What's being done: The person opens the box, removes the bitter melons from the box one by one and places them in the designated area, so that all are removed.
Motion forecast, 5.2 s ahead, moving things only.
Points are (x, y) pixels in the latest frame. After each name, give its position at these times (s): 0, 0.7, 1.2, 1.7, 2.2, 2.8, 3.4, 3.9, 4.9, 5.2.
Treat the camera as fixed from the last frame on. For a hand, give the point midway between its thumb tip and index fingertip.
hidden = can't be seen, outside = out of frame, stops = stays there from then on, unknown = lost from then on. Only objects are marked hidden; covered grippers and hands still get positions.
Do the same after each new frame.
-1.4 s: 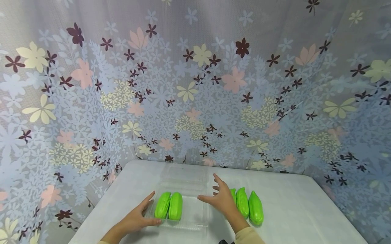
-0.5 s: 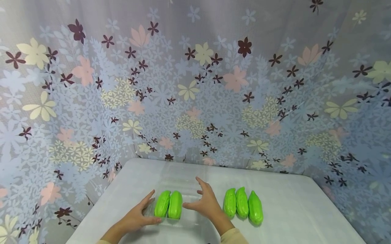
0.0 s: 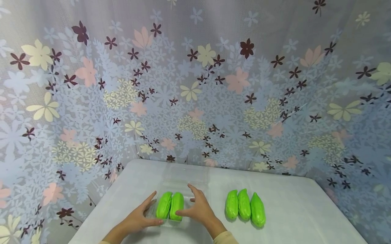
green bitter melon: (177, 206) (176, 206) (175, 206) (174, 205) (174, 204) (182, 199) (202, 195) (229, 194) (272, 207) (274, 211)
right hand: (187, 196) (180, 199) (178, 198) (177, 200) (178, 198) (186, 193) (205, 189) (231, 188) (274, 199) (274, 203)

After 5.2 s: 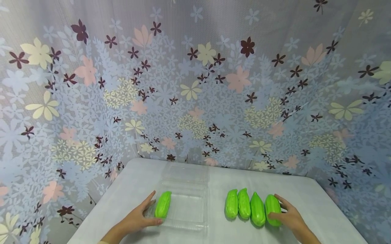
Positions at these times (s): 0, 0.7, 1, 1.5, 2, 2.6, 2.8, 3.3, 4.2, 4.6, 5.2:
right hand: (274, 203) (276, 201) (282, 198) (282, 193) (272, 183) (253, 176) (248, 174) (227, 179) (197, 186) (188, 192) (178, 195)

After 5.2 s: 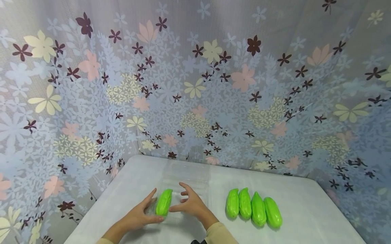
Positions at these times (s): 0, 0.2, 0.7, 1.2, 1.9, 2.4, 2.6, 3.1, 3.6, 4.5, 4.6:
green bitter melon: (164, 203) (164, 203) (163, 202) (162, 201) (169, 198) (183, 191) (188, 190) (207, 191) (229, 191) (266, 196) (270, 198)
right hand: (179, 194) (175, 196) (168, 196) (166, 194) (172, 190) (186, 184) (191, 182) (209, 183) (231, 182) (268, 186) (272, 187)

